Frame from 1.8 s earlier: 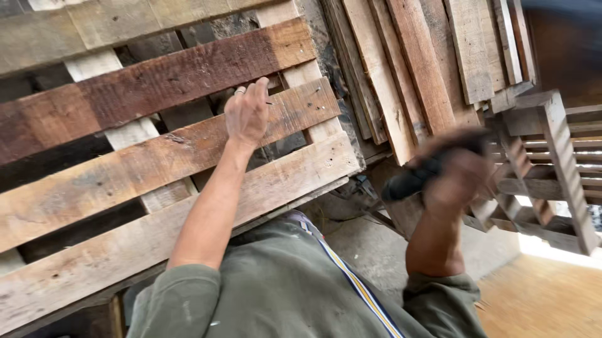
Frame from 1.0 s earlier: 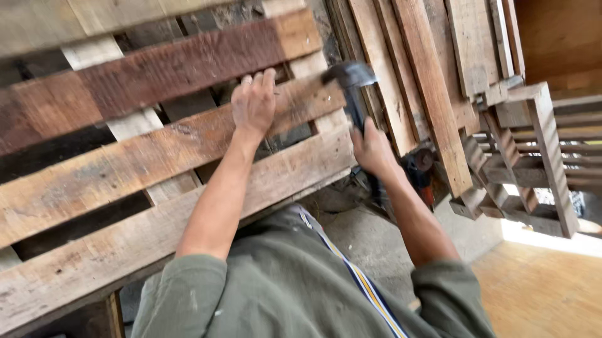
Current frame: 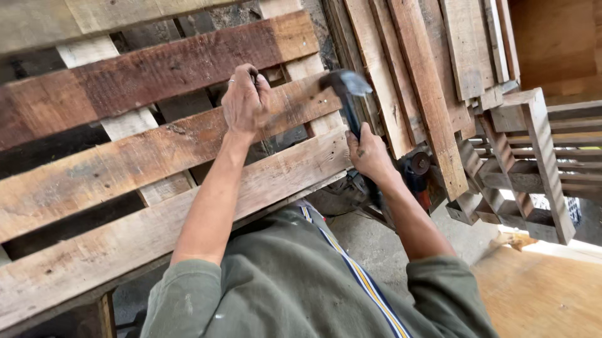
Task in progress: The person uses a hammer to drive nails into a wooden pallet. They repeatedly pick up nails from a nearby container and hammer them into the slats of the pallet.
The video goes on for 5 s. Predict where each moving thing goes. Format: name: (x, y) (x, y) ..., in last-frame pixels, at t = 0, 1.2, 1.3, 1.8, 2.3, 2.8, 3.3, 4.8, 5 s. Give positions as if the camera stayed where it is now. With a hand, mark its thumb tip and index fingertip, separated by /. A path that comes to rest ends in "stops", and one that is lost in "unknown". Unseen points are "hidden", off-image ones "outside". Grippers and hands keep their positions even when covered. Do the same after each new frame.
claw hammer with black handle: (355, 128) (363, 132) (362, 132) (376, 114) (364, 50) (354, 46) (477, 7) (598, 13) (354, 58)
single steel nail: hidden (334, 4) (348, 1) (325, 11) (318, 15) (319, 22) stops
left hand: (260, 78)/(254, 77) (291, 24)/(286, 25) (288, 21)/(287, 22) (291, 30)/(289, 32) (293, 30)/(293, 31) (226, 38)/(222, 9) (231, 41)/(227, 19) (233, 37)/(226, 14) (232, 36)/(225, 11)
right hand: (358, 131)/(366, 134) (359, 139)/(362, 144) (358, 139)/(361, 144) (374, 120)/(372, 128) (362, 55)/(359, 64) (356, 52)/(356, 56) (434, 28)/(433, 23) (576, 12)/outside (372, 56)/(366, 46)

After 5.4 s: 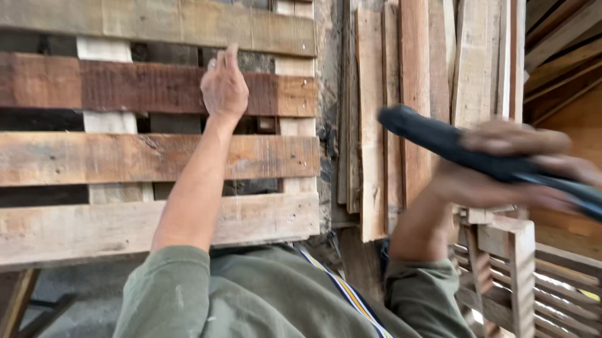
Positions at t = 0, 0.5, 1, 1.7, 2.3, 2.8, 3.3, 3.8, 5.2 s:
claw hammer with black handle: (531, 176) (544, 159) (519, 140) (425, 124) (351, 122) (337, 126) (400, 138) (323, 151) (122, 100)
single steel nail: hidden hidden hidden hidden hidden (99, 176) (45, 176) outside (59, 60)
left hand: (234, 62)/(232, 44) (234, 65)/(233, 46) (236, 72)/(234, 52) (234, 65)/(231, 44) (219, 68)/(217, 49) (112, 167)/(114, 151) (63, 180)/(56, 183) (4, 158)/(17, 158) (108, 59)/(107, 55)
right hand: (485, 151)/(462, 132) (500, 147)/(472, 123) (487, 133)/(470, 116) (376, 125)/(375, 119) (350, 125)/(346, 132) (330, 128)/(337, 136) (368, 157)/(360, 155) (317, 153)/(319, 162) (114, 105)/(133, 116)

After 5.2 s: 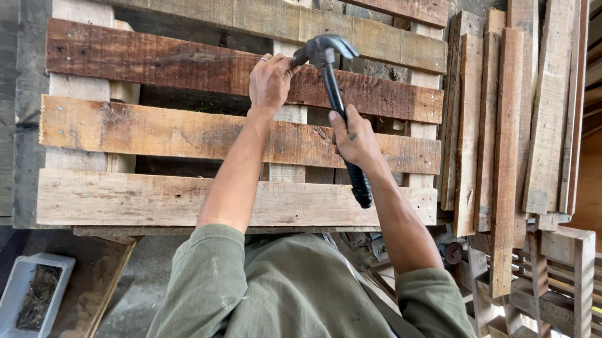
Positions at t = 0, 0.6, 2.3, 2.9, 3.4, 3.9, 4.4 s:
claw hammer with black handle: (339, 108) (355, 100) (336, 114) (351, 115) (329, 109) (330, 112) (315, 103)
left hand: (295, 68)/(293, 65) (266, 54)/(271, 46) (218, 43)/(212, 41) (218, 49)/(210, 45) (208, 37)/(205, 35) (216, 51)/(214, 49) (159, 149)/(145, 136)
right hand: (335, 112)/(338, 122) (353, 115)/(349, 118) (333, 120)/(332, 128) (351, 124)/(349, 130) (324, 117)/(331, 121) (324, 117)/(338, 117) (306, 113)/(312, 114)

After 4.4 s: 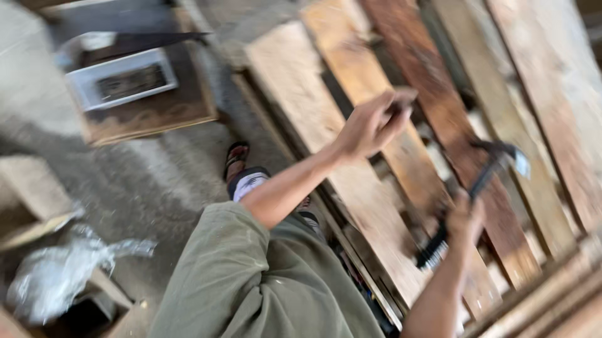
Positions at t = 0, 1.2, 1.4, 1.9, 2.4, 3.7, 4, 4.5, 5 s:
claw hammer with black handle: (475, 192) (449, 194) (455, 194) (446, 191) (447, 215) (434, 313) (427, 314) (425, 306) (435, 307)
handful of steel nails: hidden hidden (156, 83) (132, 65) (181, 14) (421, 212) (439, 217) (434, 217) (432, 218)
left hand: (399, 114)/(404, 99) (167, 95)/(162, 93) (159, 83)/(156, 79) (133, 61)/(136, 63) (187, 17)/(191, 23) (427, 225)/(427, 219) (443, 219)/(448, 218) (441, 220)/(451, 223) (436, 220)/(448, 224)
right hand: (461, 191)/(461, 195) (443, 184)/(436, 195) (450, 184)/(444, 193) (445, 180)/(440, 187) (440, 203)/(433, 211) (423, 309)/(415, 307) (418, 310)/(409, 306) (415, 306)/(408, 301) (425, 308)/(413, 307)

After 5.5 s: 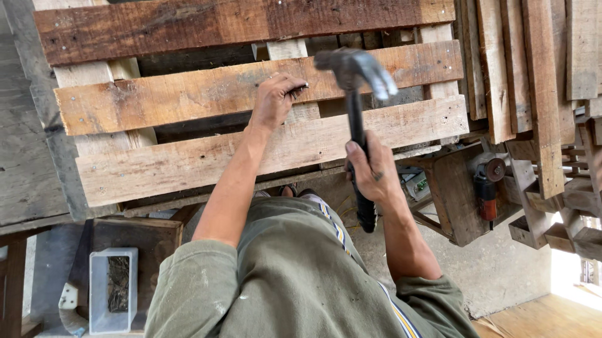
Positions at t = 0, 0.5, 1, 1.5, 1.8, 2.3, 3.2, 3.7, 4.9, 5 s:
claw hammer with black handle: (357, 131) (412, 129) (350, 138) (340, 138) (538, 219) (516, 185) (345, 147) (328, 140) (335, 144) (334, 144)
handful of steel nails: (294, 91) (233, 52) (231, 58) (223, 55) (227, 58) (232, 58) hidden hidden (268, 79) (269, 82)
left hand: (300, 87)/(308, 84) (239, 50)/(244, 57) (233, 53)/(230, 64) (228, 57)/(223, 62) (228, 55)/(224, 63) (235, 55)/(228, 63) (230, 59)/(228, 61) (226, 58)/(223, 62) (274, 61)/(273, 55) (278, 64)/(278, 56)
right hand: (349, 140)/(349, 148) (400, 159)/(387, 155) (344, 145)/(343, 152) (341, 145)/(338, 152) (521, 192)/(497, 174) (511, 187)/(484, 167) (339, 145)/(336, 153) (324, 150)/(330, 154) (329, 149)/(337, 155) (328, 149)/(335, 155)

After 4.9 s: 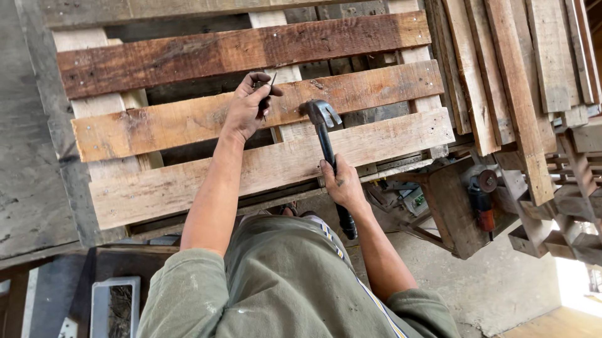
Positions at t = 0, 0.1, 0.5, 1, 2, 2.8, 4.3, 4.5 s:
claw hammer with black handle: (328, 157) (328, 157) (331, 156) (346, 130) (339, 114) (476, 138) (433, 107) (461, 160)
handful of steel nails: (263, 101) (264, 104) (271, 79) (281, 83) (280, 80) (213, 85) (221, 80) (213, 77)
single steel nail: (273, 80) (276, 82) (282, 72) (288, 78) (287, 76) (282, 84) stops
left hand: (268, 86)/(267, 80) (271, 88)/(271, 80) (285, 78)/(287, 76) (292, 83)/(294, 82) (293, 80)/(298, 78) (220, 76)/(226, 83) (224, 75)/(226, 81) (221, 73)/(223, 78)
right hand: (323, 162)/(331, 168) (322, 162)/(330, 168) (324, 161)/(330, 168) (341, 143)/(338, 151) (330, 119)/(335, 132) (426, 151)/(403, 134) (435, 111)/(424, 110) (389, 124)/(382, 113)

